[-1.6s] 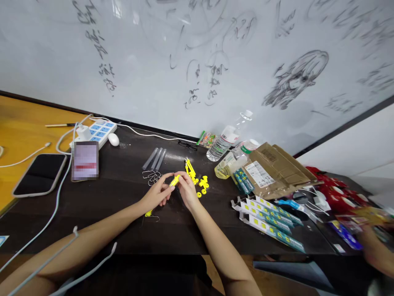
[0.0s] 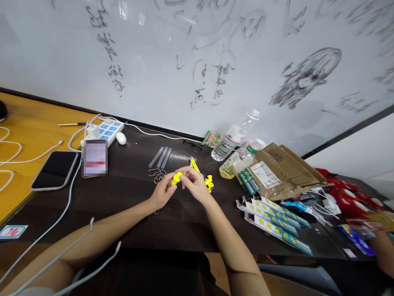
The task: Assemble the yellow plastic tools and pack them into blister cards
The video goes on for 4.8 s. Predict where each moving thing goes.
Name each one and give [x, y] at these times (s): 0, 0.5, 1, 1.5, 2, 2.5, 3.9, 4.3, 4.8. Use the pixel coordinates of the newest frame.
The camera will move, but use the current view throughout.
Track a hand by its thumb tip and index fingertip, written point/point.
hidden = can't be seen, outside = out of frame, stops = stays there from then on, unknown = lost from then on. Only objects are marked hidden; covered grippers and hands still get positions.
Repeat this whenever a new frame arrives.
right hand: [181, 176]/[177, 173] [188, 174]/[186, 174] [187, 174]/[188, 176] [188, 174]/[191, 177] [188, 174]/[190, 174] [186, 174]/[191, 178] [185, 177]/[190, 178] [185, 178]/[184, 179] [189, 176]/[186, 178]

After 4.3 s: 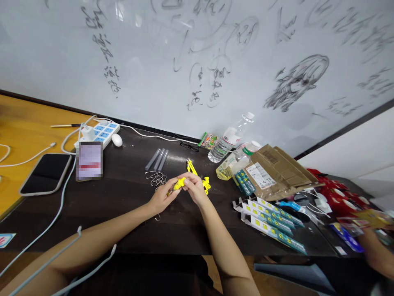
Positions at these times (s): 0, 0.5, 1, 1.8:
right hand: [183, 180]/[181, 181] [187, 178]/[184, 180] [183, 178]/[187, 179] [183, 180]/[191, 185]

